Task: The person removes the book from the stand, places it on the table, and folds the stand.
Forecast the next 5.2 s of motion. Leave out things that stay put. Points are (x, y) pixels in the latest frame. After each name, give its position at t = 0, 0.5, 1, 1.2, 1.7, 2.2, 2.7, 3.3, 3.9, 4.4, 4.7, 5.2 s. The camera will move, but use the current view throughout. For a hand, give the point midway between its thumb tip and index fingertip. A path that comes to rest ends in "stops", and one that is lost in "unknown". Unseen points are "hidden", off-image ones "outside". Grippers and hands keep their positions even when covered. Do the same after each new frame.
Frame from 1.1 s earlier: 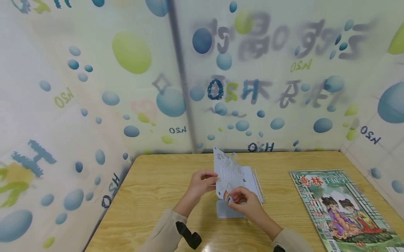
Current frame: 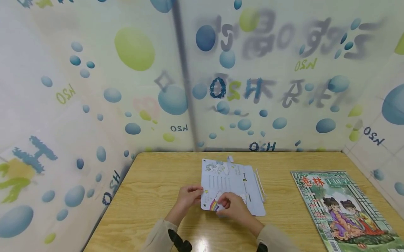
left hand: (200, 190) (198, 196) (198, 199) (198, 199) (200, 195) (218, 180) (242, 173) (253, 171) (255, 171) (251, 172) (249, 173) (248, 173)
right hand: (214, 209) (213, 213) (213, 214) (213, 215) (222, 206) (246, 200) (259, 193) (260, 191) (260, 192) (256, 193) (254, 194) (253, 195)

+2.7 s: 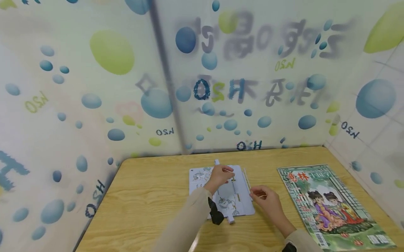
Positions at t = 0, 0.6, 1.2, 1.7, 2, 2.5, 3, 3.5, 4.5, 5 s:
left hand: (231, 173) (241, 170) (243, 171) (240, 171) (238, 172) (236, 173) (234, 174) (231, 177) (216, 171) (213, 162)
right hand: (248, 192) (249, 191) (249, 191) (245, 192) (243, 193) (242, 194) (240, 196) (237, 198) (232, 211) (229, 222)

